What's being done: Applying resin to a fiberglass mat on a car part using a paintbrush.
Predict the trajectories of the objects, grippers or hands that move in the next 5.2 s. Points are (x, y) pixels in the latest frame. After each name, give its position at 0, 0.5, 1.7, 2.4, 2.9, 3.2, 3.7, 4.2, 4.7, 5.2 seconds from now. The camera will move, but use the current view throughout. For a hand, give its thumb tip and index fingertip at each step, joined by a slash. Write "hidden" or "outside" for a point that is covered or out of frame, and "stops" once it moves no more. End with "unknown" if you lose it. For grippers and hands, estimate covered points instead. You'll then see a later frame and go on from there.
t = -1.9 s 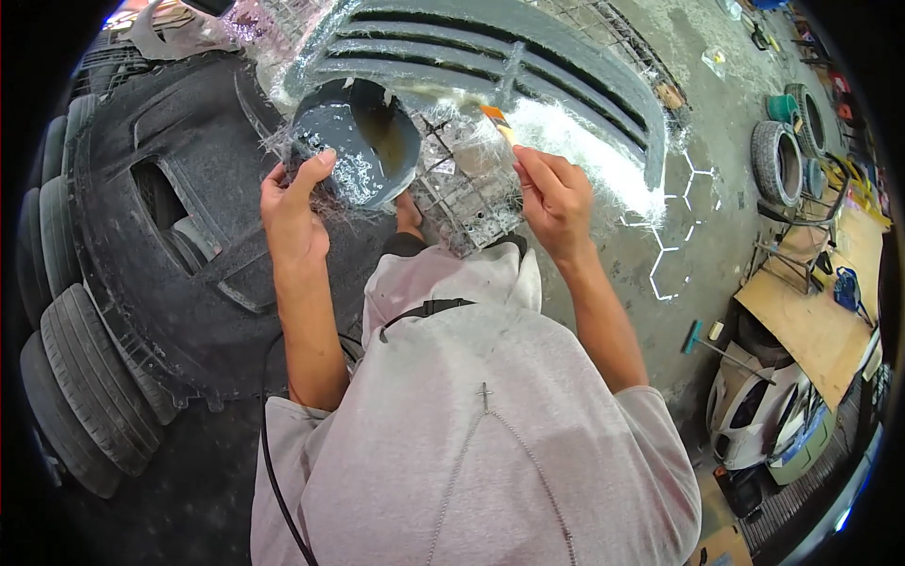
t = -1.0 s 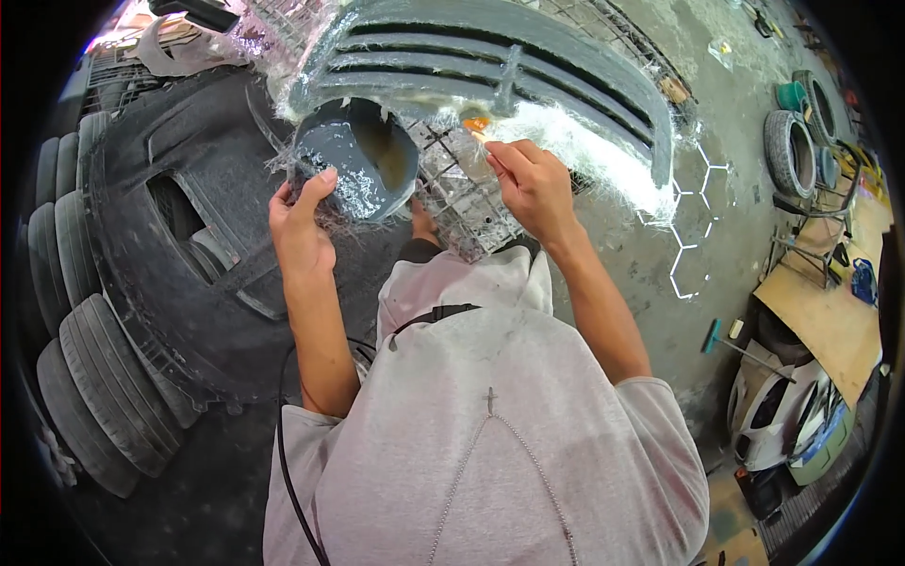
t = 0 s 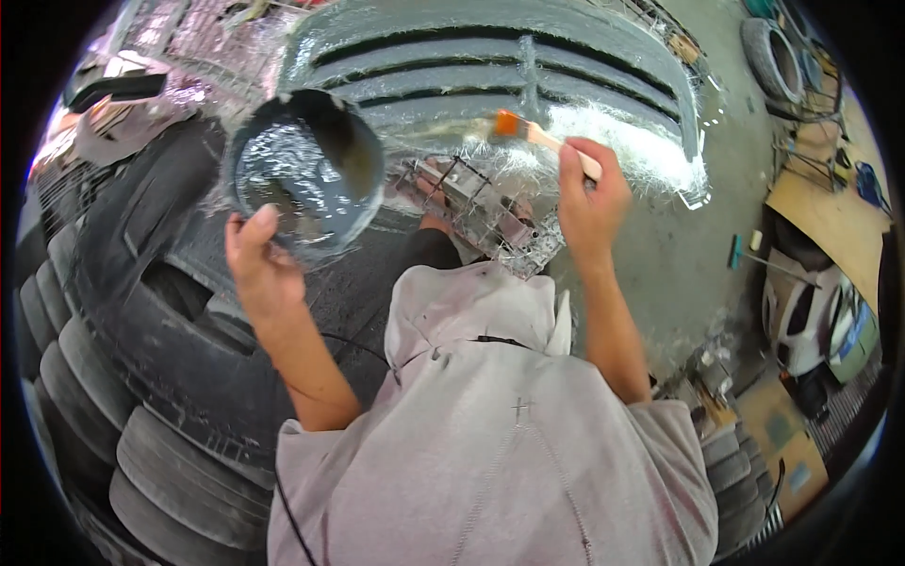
dark gray resin container: (305, 173) (243, 122) (228, 192) (133, 232) (169, 228) (198, 255) (299, 354) (395, 383) (435, 308) (468, 257)
paintbrush with orange bristles: (544, 140) (420, 168) (374, 158) (395, 148) (566, 158) (356, 180) (573, 141) (574, 147) (472, 330) (512, 102)
left hand: (264, 210)/(255, 192) (179, 168)/(204, 140) (180, 221)/(205, 191) (110, 273)/(122, 244) (141, 264)/(154, 244) (172, 290)/(185, 269) (285, 399)/(286, 377) (384, 424)/(374, 402) (424, 342)/(380, 318) (456, 291)/(447, 282)
right hand: (566, 152)/(567, 147) (425, 185)/(433, 172) (390, 158)/(398, 153) (379, 181)/(390, 180) (565, 163)/(573, 155) (349, 211)/(345, 198) (593, 160)/(586, 149) (591, 150)/(587, 139) (511, 321)/(481, 330) (528, 84)/(517, 77)

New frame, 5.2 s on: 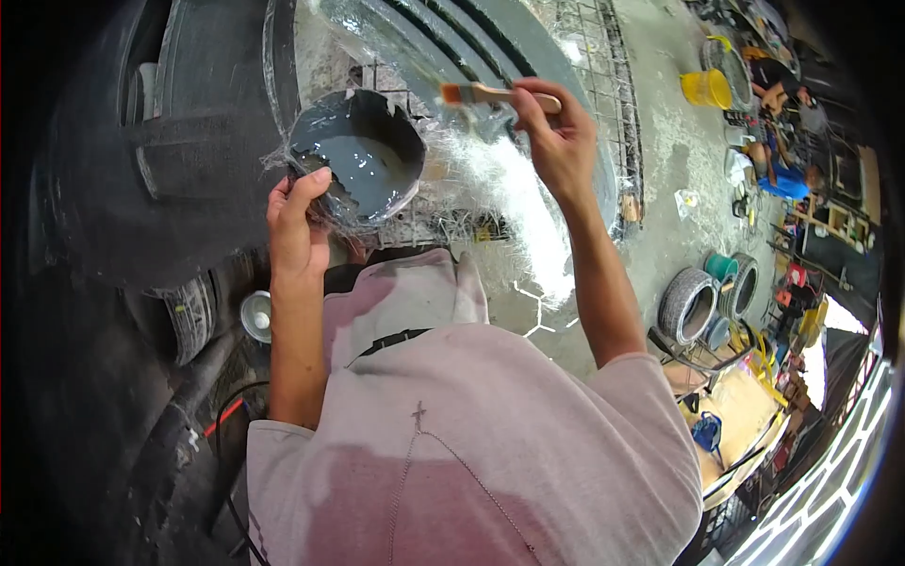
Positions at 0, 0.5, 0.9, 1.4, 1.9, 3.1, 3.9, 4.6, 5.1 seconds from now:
dark gray resin container: (355, 160) (344, 192) (325, 204) (317, 199) (365, 183) (332, 179) (362, 138) (347, 160) (353, 155)
paintbrush with orange bristles: (498, 96) (495, 107) (402, 21) (395, 15) (488, 113) (459, 97) (457, 119) (390, 9) (504, 134)
left hand: (321, 174)/(321, 166) (312, 215)/(307, 204) (300, 228)/(285, 215) (294, 219)/(279, 208) (339, 198)/(315, 187) (309, 200)/(290, 189) (363, 150)/(307, 148) (329, 173)/(306, 173) (335, 174)/(312, 170)
right hand: (521, 93)/(517, 88) (493, 90)/(496, 84) outside (414, 23)/(402, 17) (515, 130)/(498, 119) (488, 117)/(470, 107) (494, 99)/(482, 104) (392, 5)/outside (510, 131)/(510, 125)

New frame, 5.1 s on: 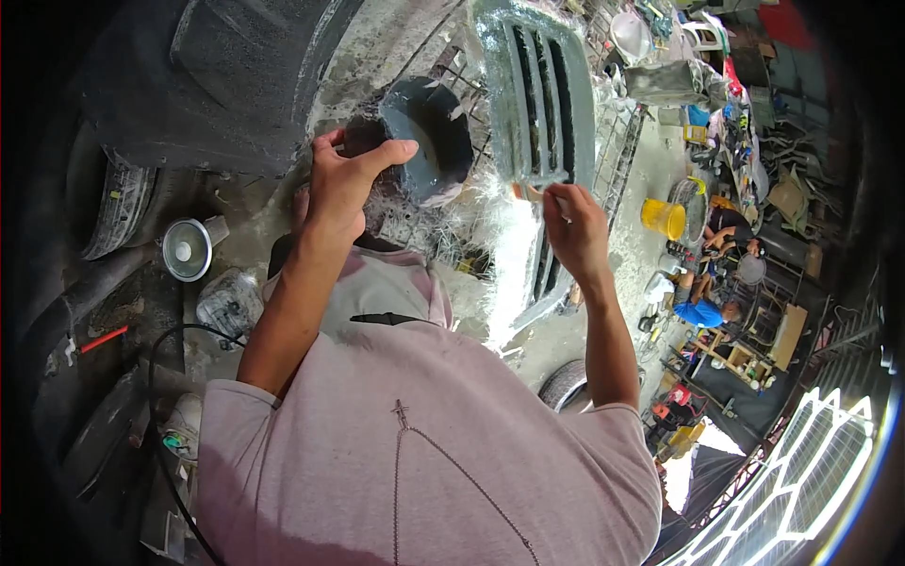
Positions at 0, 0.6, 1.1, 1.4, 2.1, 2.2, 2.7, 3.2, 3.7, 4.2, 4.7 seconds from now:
dark gray resin container: (421, 141) (368, 139) (390, 134) (419, 147) (362, 147) (356, 146) (371, 145) (368, 142) (348, 140) (343, 130) (340, 112)
paintbrush with orange bristles: (542, 197) (515, 39) (523, 83) (526, 167) (512, 62) (513, 38) (514, 106) (515, 124) (523, 92) (525, 136) (538, 192)
left hand: (407, 148)/(367, 129) (360, 146)/(317, 135) (382, 140)/(338, 125) (407, 153)/(367, 132) (346, 155)/(312, 143) (340, 154)/(307, 143) (355, 149)/(319, 137) (355, 152)/(330, 136) (332, 154)/(303, 140) (324, 142)/(306, 130) (305, 119)/(294, 107)
right hand: (547, 197)/(550, 193) (534, 35)/(524, 30) (540, 108)/(532, 93) (541, 193)/(534, 177) (531, 52)/(523, 48) (532, 32)/(527, 28) (535, 122)/(522, 113) (530, 162)/(522, 142) (534, 77)/(529, 78) (543, 170)/(531, 149) (546, 190)/(552, 188)

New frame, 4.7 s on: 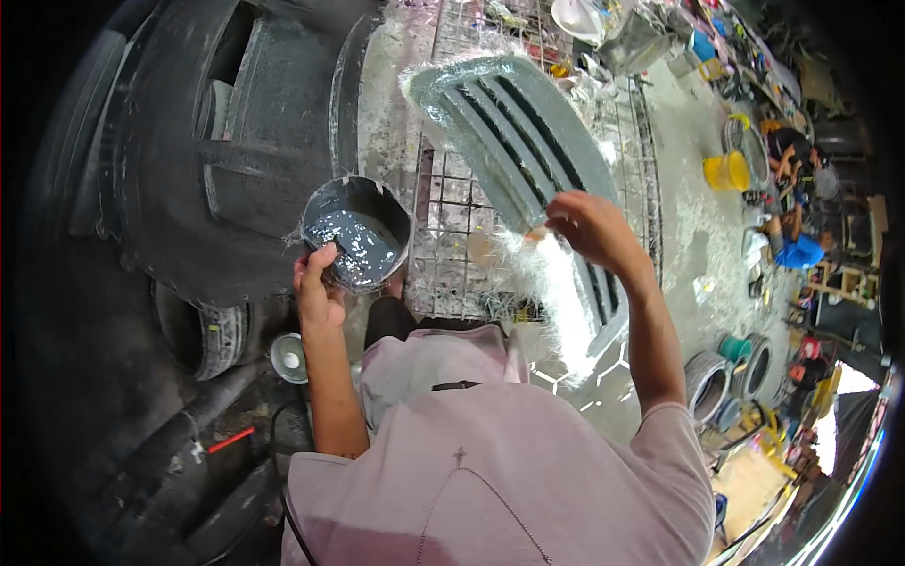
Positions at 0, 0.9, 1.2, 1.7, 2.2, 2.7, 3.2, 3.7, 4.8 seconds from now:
dark gray resin container: (356, 233) (325, 179) (340, 182) (332, 183) (343, 192) (355, 198) (357, 196) (361, 205) (370, 202)
paintbrush with orange bristles: (547, 229) (538, 237) (464, 118) (461, 100) (502, 148) (456, 130) (480, 148) (503, 186) (523, 213)
left hand: (329, 252)/(322, 242) (289, 178)/(309, 160) (304, 175)/(328, 162) (296, 179)/(317, 160) (306, 191)/(325, 167) (319, 192)/(339, 169) (321, 192)/(340, 168) (324, 198)/(346, 173) (336, 194)/(358, 172)
right hand: (553, 223)/(558, 219) (550, 244)/(556, 247) (474, 123)/(482, 125) (471, 103)/(477, 108) (502, 178)/(505, 162) (466, 170)/(458, 141) (481, 178)/(483, 161) (508, 200)/(512, 200) (526, 238)/(535, 230)

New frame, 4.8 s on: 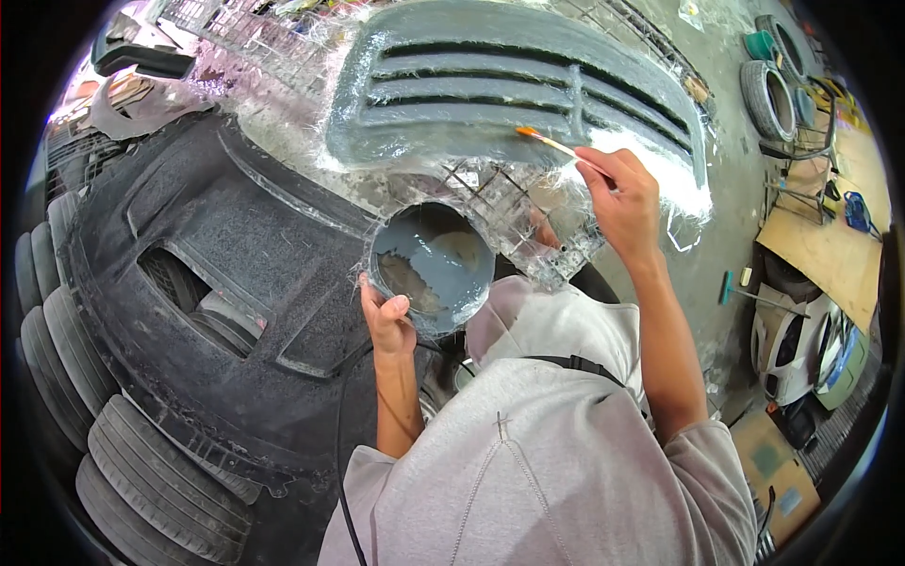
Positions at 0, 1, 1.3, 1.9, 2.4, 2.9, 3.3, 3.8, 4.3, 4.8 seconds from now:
dark gray resin container: (430, 267) (423, 273) (417, 271) (418, 271) (419, 273) (418, 265) (429, 266) (415, 276) (520, 259) (570, 222)
paintbrush with orange bristles: (557, 146) (454, 142) (529, 114) (551, 139) (472, 97) (543, 162) (436, 117) (523, 138) (586, 241) (668, 172)
left hand: (402, 300)/(390, 255) (397, 306)/(386, 255) (389, 304)/(378, 259) (390, 304)/(380, 259) (393, 306)/(386, 260) (390, 294)/(382, 250) (403, 296)/(391, 256) (394, 307)/(378, 266) (510, 287)/(456, 247) (548, 258)/(521, 228)
right hand: (583, 166)/(583, 151) (455, 155)/(461, 145) (550, 119)/(546, 116) (541, 137)/(553, 136) (493, 87)/(490, 90) (540, 175)/(542, 166) (455, 114)/(455, 111) (545, 142)/(543, 140) (607, 272)/(605, 263) (692, 157)/(680, 158)

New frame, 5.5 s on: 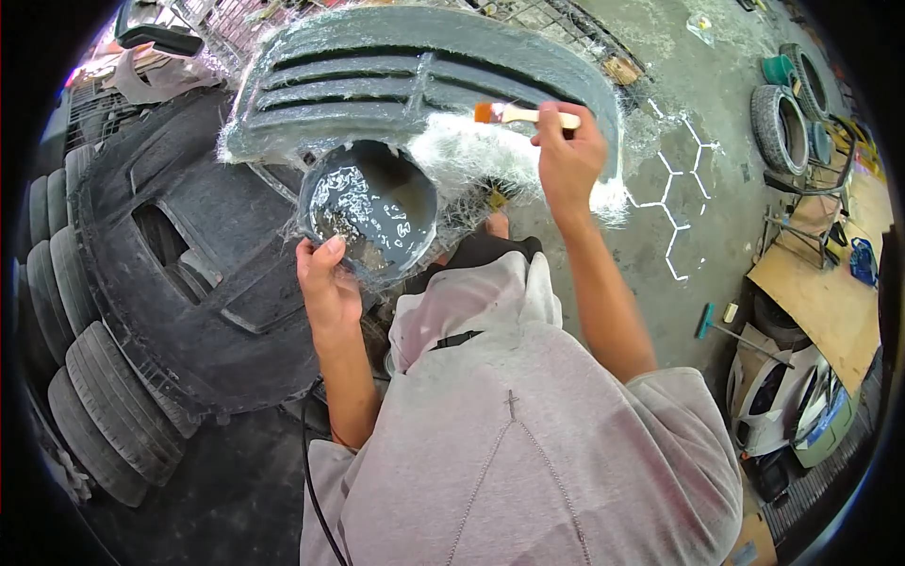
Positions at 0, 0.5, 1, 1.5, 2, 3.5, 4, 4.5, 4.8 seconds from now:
dark gray resin container: (368, 211) (378, 198) (364, 215) (389, 239) (391, 236) (304, 248) (300, 274) (299, 256) (309, 253)
paintbrush with orange bristles: (523, 115) (432, 175) (483, 146) (479, 139) (464, 147) (391, 124) (242, 132) (388, 118) (423, 129)
left hand: (329, 242)/(329, 218) (369, 219)/(320, 196) (348, 236)/(315, 227) (373, 259)/(354, 256) (376, 260)/(356, 254) (288, 274)/(286, 269) (283, 298)/(283, 290) (281, 276)/(280, 268) (288, 274)/(288, 264)
right hand: (546, 106)/(545, 111) (444, 176)/(448, 166) (518, 131)/(510, 135) (495, 133)/(502, 133) (487, 159)/(490, 147) (404, 118)/(403, 112) (244, 124)/(249, 117) (424, 124)/(396, 113) (452, 134)/(427, 128)

